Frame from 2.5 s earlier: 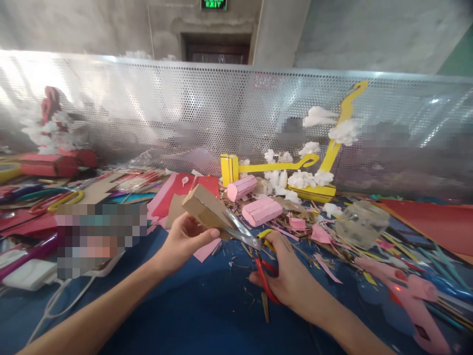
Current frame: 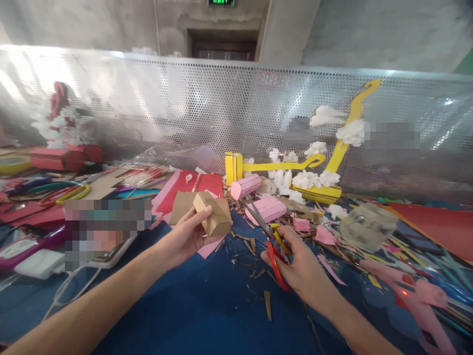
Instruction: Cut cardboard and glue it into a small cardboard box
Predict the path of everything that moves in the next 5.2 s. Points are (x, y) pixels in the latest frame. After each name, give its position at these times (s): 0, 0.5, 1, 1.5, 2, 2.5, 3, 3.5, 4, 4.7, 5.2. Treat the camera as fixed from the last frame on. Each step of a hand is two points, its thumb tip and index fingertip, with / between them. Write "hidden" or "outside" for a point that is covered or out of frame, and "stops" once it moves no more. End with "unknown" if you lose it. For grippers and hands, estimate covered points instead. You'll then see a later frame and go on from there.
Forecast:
small brown cardboard box: (212, 214) (209, 220) (208, 225) (209, 221) (213, 229) (213, 226) (213, 229) (216, 233) (220, 238) (215, 233) (214, 230)
scissors with red and yellow handles: (271, 240) (267, 244) (264, 245) (264, 246) (254, 253) (255, 252) (256, 253) (255, 256) (258, 265) (264, 259) (259, 255)
left hand: (213, 210)/(217, 204) (211, 206)/(216, 205) (207, 202)/(216, 206) (213, 221)/(214, 207) (222, 239)/(220, 219) (227, 237)/(221, 216) (226, 237)/(220, 217) unknown
right hand: (262, 247)/(267, 237) (259, 250)/(266, 245) (257, 253)/(261, 245) (258, 254)/(263, 247) (258, 265)/(255, 246) (265, 261)/(257, 248) (265, 262)/(259, 255) (244, 281)/(258, 249) (259, 266)/(264, 265) (263, 264)/(276, 274) (246, 275)/(265, 250)

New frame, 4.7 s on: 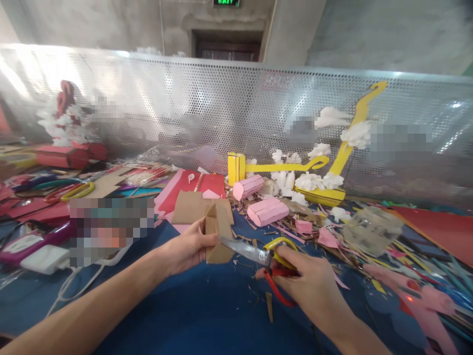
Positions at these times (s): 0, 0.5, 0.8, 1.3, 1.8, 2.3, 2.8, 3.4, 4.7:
small brown cardboard box: (218, 233) (217, 231) (220, 233) (220, 236) (220, 239) (215, 233) (219, 219) (212, 215) (215, 222)
scissors with red and yellow handles: (267, 260) (262, 256) (257, 260) (259, 266) (259, 269) (277, 248) (271, 251) (268, 253) (269, 248)
left hand: (229, 243)/(225, 222) (229, 239)/(225, 220) (231, 249)/(227, 224) (225, 254)/(232, 225) (225, 261)/(231, 228) (223, 233)/(225, 222) (214, 211)/(221, 206) (209, 207)/(216, 205) (227, 239)/(223, 207)
right hand: (265, 265)/(279, 275) (248, 276)/(268, 252) (256, 270)/(260, 254) (253, 276)/(266, 272) (257, 280)/(268, 284) (261, 259)/(264, 251) (261, 264)/(259, 246) (258, 263)/(260, 251) (259, 255)/(264, 246)

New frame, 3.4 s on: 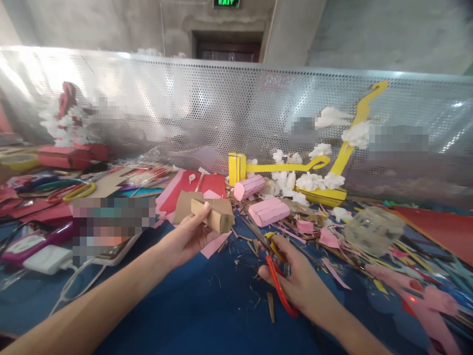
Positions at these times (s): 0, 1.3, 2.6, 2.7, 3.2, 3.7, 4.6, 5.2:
small brown cardboard box: (213, 215) (216, 222) (224, 235) (225, 236) (226, 248) (223, 247) (219, 243) (220, 257)
scissors with red and yellow handles: (269, 252) (270, 248) (259, 258) (260, 259) (259, 262) (258, 264) (266, 261) (261, 265)
left hand: (210, 207)/(217, 205) (228, 239)/(224, 207) (222, 231)/(228, 224) (225, 232)/(229, 228) (225, 241)/(237, 242) (224, 240)/(232, 238) (229, 239)/(230, 236) (229, 248)/(234, 253)
right hand: (260, 263)/(261, 251) (260, 255)/(265, 246) (251, 274)/(259, 270) (251, 275)/(260, 270) (251, 285)/(265, 280) (257, 288)/(266, 289) (258, 285)/(262, 257) (259, 285)/(264, 277)

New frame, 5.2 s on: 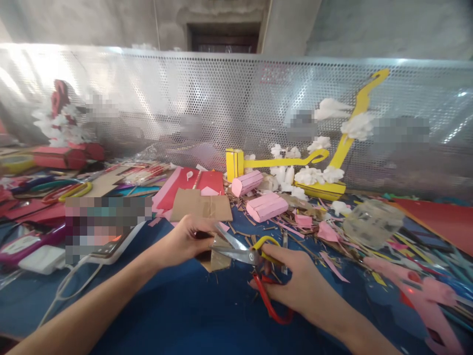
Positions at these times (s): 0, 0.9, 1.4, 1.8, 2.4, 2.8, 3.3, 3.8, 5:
small brown cardboard box: (215, 253) (212, 252) (214, 247) (217, 258) (217, 265) (218, 248) (216, 237) (219, 243) (219, 250)
scissors with red and yellow handles: (257, 261) (258, 263) (266, 254) (254, 260) (252, 266) (265, 250) (259, 250) (254, 256) (253, 258)
left hand: (225, 245)/(229, 250) (222, 243)/(225, 251) (224, 241)/(223, 249) (225, 247)/(228, 255) (231, 254)/(226, 265) (226, 240)/(228, 245) (221, 230)/(225, 230) (216, 239)/(229, 238) (224, 242)/(237, 241)
right hand: (256, 281)/(261, 273) (253, 284)/(269, 284) (253, 281)/(262, 256) (245, 289)/(252, 263) (244, 294)/(263, 284) (250, 269)/(262, 262) (246, 279)/(256, 250) (243, 277)/(257, 259) (240, 277)/(260, 269)

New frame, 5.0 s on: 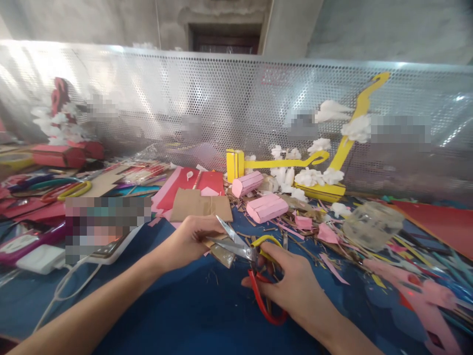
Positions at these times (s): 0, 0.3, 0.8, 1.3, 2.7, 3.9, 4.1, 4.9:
small brown cardboard box: (220, 250) (221, 251) (222, 250) (217, 233) stops
scissors with red and yellow handles: (254, 258) (254, 258) (256, 257) (272, 246) (250, 255) (249, 254) (250, 253) (259, 248)
left hand: (225, 242)/(238, 241) (220, 244)/(234, 240) (219, 245)/(230, 245) (222, 226)/(223, 225) (222, 236)/(223, 226) (221, 234)/(220, 229) (222, 235)/(220, 228) (218, 234)/(223, 223)
right hand: (241, 278)/(260, 270) (242, 277)/(265, 274) (244, 275)/(269, 279) (254, 262)/(266, 253) (245, 272)/(256, 271) (249, 270)/(256, 274) (249, 270)/(258, 274) (256, 256)/(259, 262)

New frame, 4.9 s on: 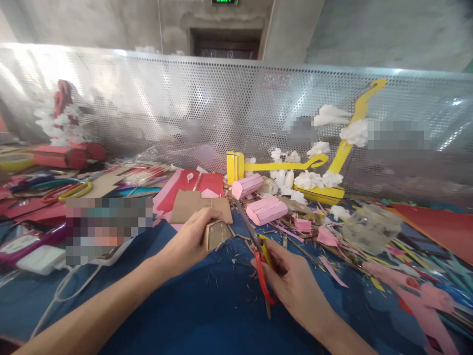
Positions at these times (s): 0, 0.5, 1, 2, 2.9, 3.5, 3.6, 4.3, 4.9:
small brown cardboard box: (217, 236) (217, 239) (216, 246) (216, 242) (219, 250) (216, 247) (216, 247) (217, 243) (217, 237)
scissors with red and yellow handles: (259, 250) (255, 253) (250, 257) (249, 255) (250, 258) (247, 257) (247, 257) (250, 254) (263, 254)
left hand: (218, 236)/(222, 225) (222, 238)/(224, 229) (226, 241)/(226, 237) (222, 237)/(221, 236) (226, 244)/(227, 241) (225, 246)/(227, 239) (225, 247)/(226, 241) (225, 244)/(231, 233) (225, 243)/(225, 231)
right hand: (255, 258)/(258, 264) (245, 276)/(254, 254) (243, 276)/(250, 265) (244, 268)/(250, 271) (239, 282)/(245, 256) (243, 277)/(248, 276) (244, 278)/(249, 276) (248, 269)/(253, 274) (246, 272)/(253, 254)

